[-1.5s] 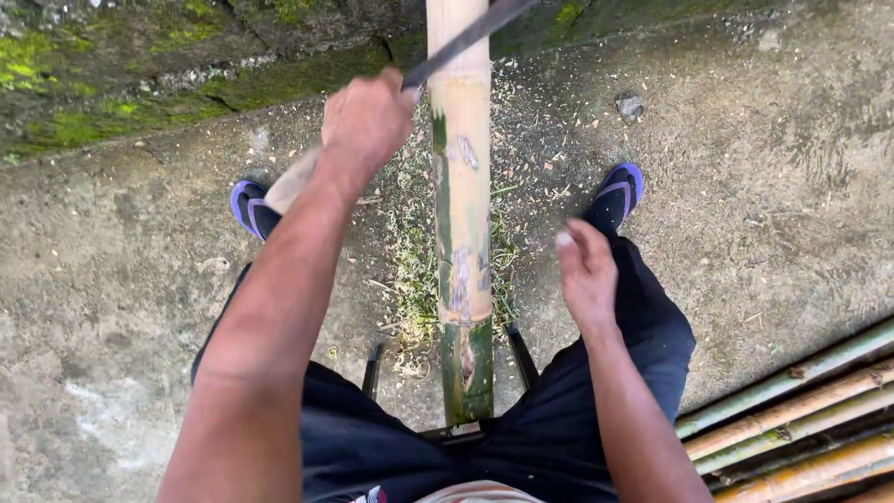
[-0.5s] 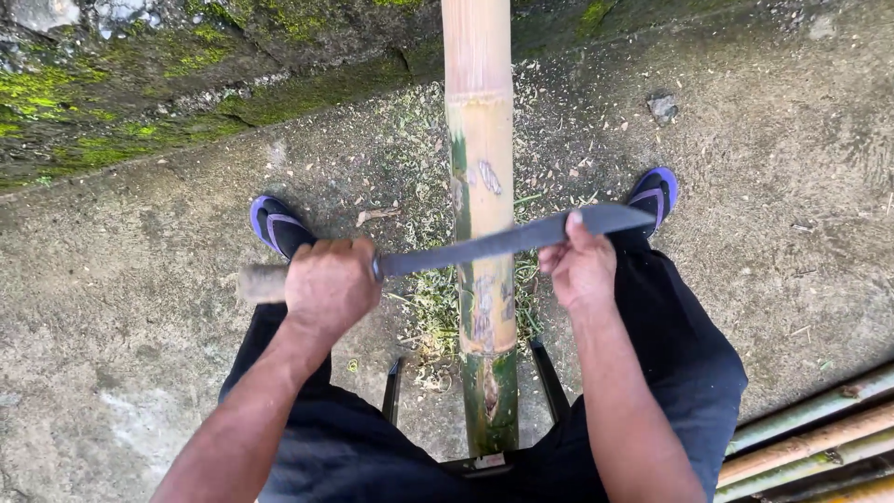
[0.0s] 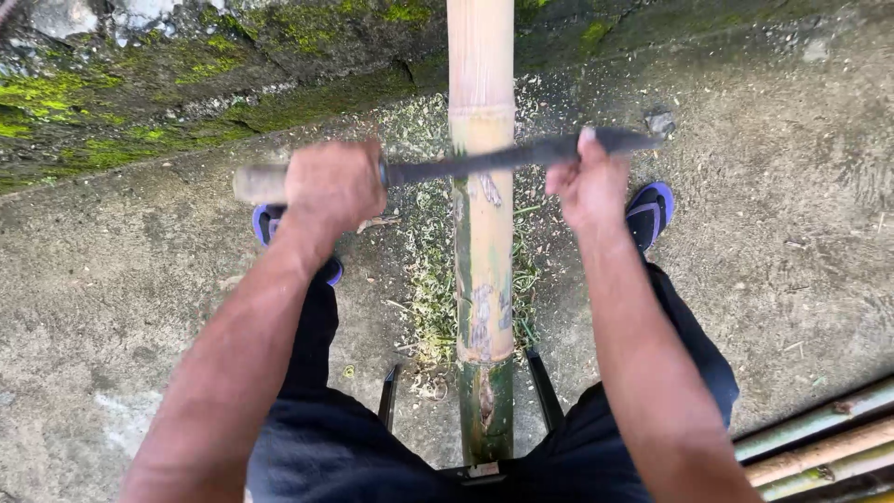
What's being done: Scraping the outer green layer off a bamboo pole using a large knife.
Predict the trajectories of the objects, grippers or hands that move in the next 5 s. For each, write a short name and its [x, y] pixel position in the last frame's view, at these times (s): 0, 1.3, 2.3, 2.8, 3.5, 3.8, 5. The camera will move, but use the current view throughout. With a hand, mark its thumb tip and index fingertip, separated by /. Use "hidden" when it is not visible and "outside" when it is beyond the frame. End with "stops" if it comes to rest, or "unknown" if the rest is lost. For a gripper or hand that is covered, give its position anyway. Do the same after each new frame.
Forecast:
large knife with wooden handle: [447, 168] [478, 182] [463, 131] [430, 154] [430, 145] [432, 140] [373, 224]
partly scraped bamboo pole: [483, 210] [483, 210] [483, 210] [483, 210] [483, 210] [483, 210] [498, 226]
left hand: [373, 172]/[365, 163] [384, 190]/[392, 185] [377, 157]/[368, 153] [365, 166]/[354, 168] [380, 153]/[373, 156] [375, 150]/[365, 160] [405, 332]/[399, 322]
right hand: [590, 128]/[578, 136] [613, 128]/[594, 138] [596, 87]/[577, 106] [565, 116]/[554, 130] [537, 126]/[529, 134] [553, 102]/[543, 111] [487, 167]/[530, 128]

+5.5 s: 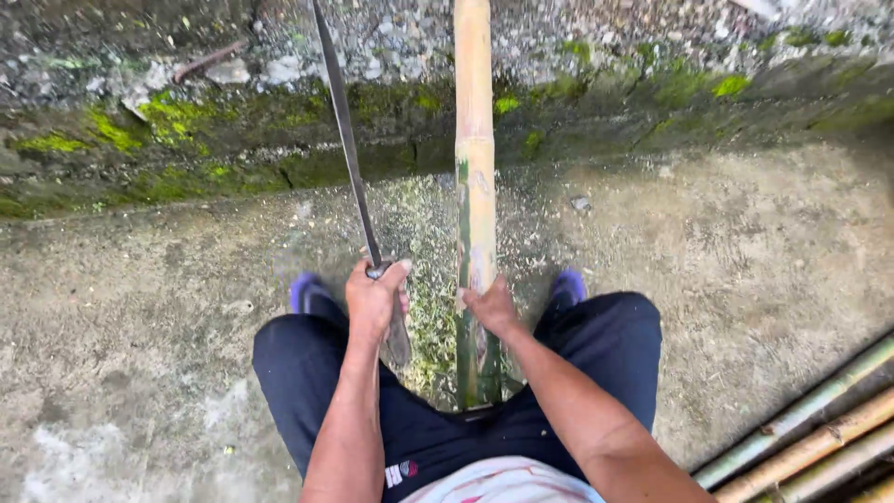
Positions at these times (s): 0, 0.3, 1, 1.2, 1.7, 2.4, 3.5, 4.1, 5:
large knife with wooden handle: [360, 203] [381, 197] [433, 196] [430, 191] [427, 209] [462, 289] [456, 153] [456, 154] [457, 265]
left hand: [406, 265]/[391, 266] [422, 277]/[411, 276] [449, 268]/[437, 268] [449, 261]/[436, 261] [429, 264]/[430, 279] [444, 310]/[424, 310] [449, 157]/[420, 168] [447, 160]/[421, 170] [447, 266]/[417, 280]
right hand: [461, 294]/[492, 282] [457, 284]/[506, 265] [476, 280]/[491, 257] [478, 282]/[491, 256] [510, 263]/[523, 258] [582, 262]/[582, 223] [529, 150]/[535, 137] [525, 147]/[536, 137] [524, 263]/[537, 259]

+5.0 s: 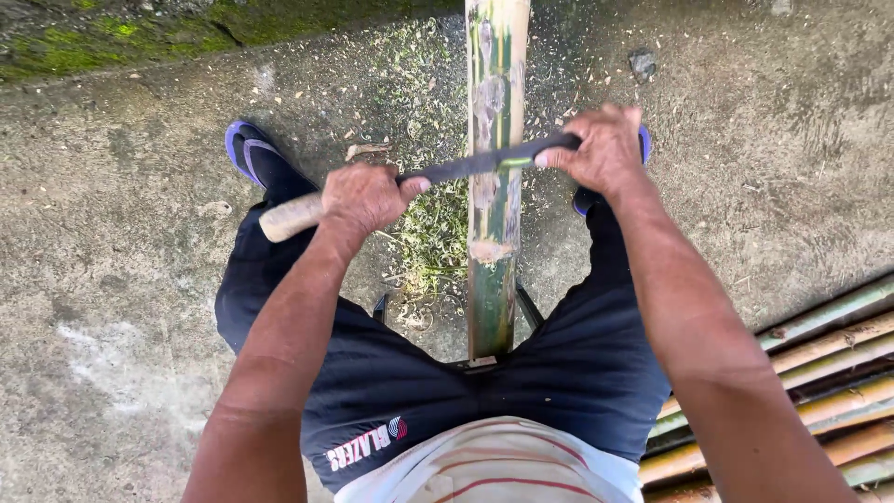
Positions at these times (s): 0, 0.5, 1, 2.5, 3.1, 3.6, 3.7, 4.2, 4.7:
large knife with wooden handle: [447, 170] [448, 191] outside outside [428, 108] [427, 211] [427, 220] [435, 30] [436, 64]
left hand: [431, 180]/[392, 192] [427, 204]/[405, 212] outside/[385, 2] outside/[386, 19] [417, 117]/[383, 129] [413, 219]/[384, 221] [413, 229]/[387, 228] [424, 38]/[385, 62] [420, 79]/[388, 99]
right hand: [541, 167]/[559, 160] [537, 188]/[559, 166] outside outside [522, 100]/[547, 88] [513, 209]/[536, 192] [513, 219]/[536, 200] [531, 29]/[553, 22] [523, 55]/[544, 37]

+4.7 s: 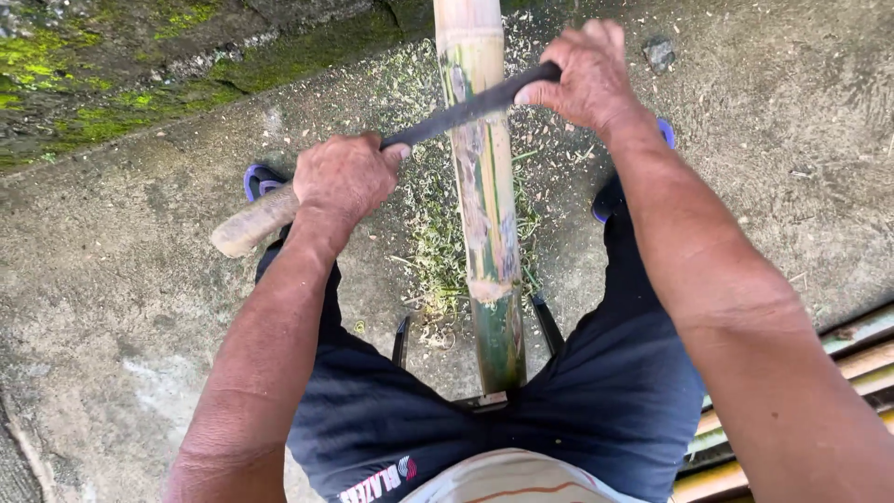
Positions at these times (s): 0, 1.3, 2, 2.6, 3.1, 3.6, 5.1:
large knife with wooden handle: [426, 127] [424, 79] [414, 84] [433, 193] [437, 89] [437, 110] [447, 158]
left hand: [406, 151]/[379, 171] [407, 99]/[372, 126] [397, 88]/[367, 108] [417, 199]/[389, 219] [422, 109]/[391, 135] [418, 132]/[389, 151] [433, 182]/[402, 195]

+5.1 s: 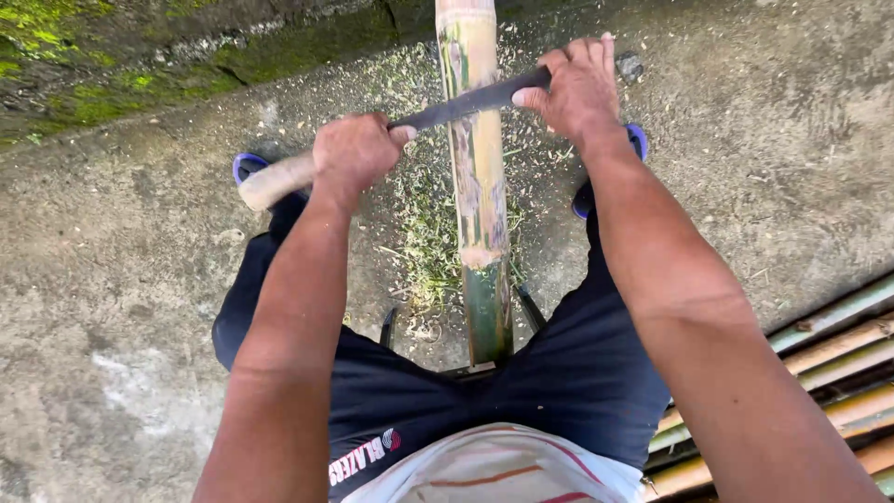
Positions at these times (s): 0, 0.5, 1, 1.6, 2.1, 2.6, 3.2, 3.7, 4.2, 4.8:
large knife with wooden handle: [430, 117] [434, 170] [437, 173] [437, 172] [435, 167] [431, 166] [431, 167] [430, 199] [436, 263] [443, 241]
left hand: [417, 135]/[387, 152] [412, 187]/[382, 202] [416, 192]/[388, 201] [425, 194]/[392, 207] [420, 182]/[392, 190] [418, 181]/[389, 189] [417, 183]/[385, 194] [419, 206]/[387, 217] [424, 276]/[398, 271] [424, 273]/[432, 238]
right hand: [515, 109]/[539, 71] [513, 161]/[544, 133] [516, 163]/[540, 130] [522, 166]/[549, 132] [520, 161]/[544, 123] [517, 154]/[538, 116] [517, 156]/[536, 117] [513, 186]/[531, 151] [517, 249]/[534, 208] [695, 183]/[692, 175]

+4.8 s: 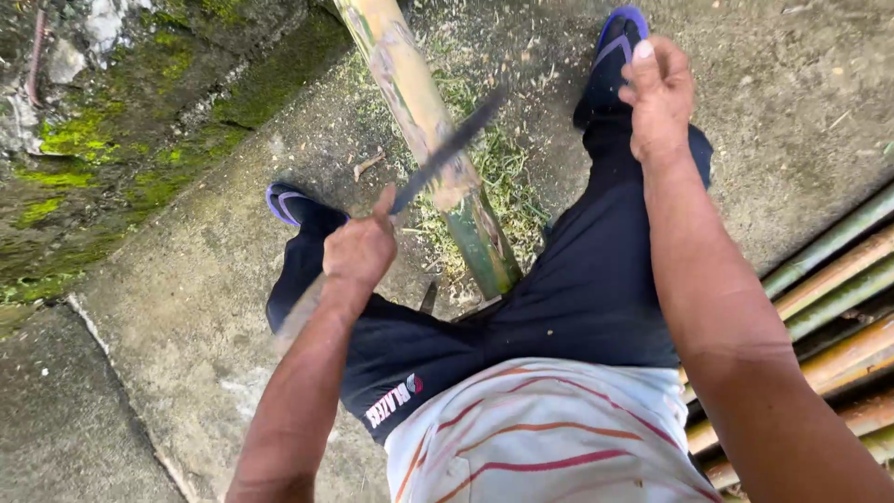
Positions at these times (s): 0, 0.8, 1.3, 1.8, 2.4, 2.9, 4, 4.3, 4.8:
large knife with wooden handle: [405, 196] [411, 214] [435, 184] [403, 162] [405, 155] [411, 151] [395, 111] [347, 39] outside
left hand: [395, 229]/[397, 196] [395, 227]/[399, 198] [411, 201]/[408, 168] [394, 196]/[392, 165] [383, 188]/[394, 148] [391, 169]/[401, 133] [375, 134]/[371, 138] [318, 54]/[324, 69] outside
right hand: [641, 47]/[645, 40] [643, 46]/[648, 36] [660, 21]/[652, 18] [722, 6]/[678, 23] outside outside [451, 69]/[467, 40] outside outside

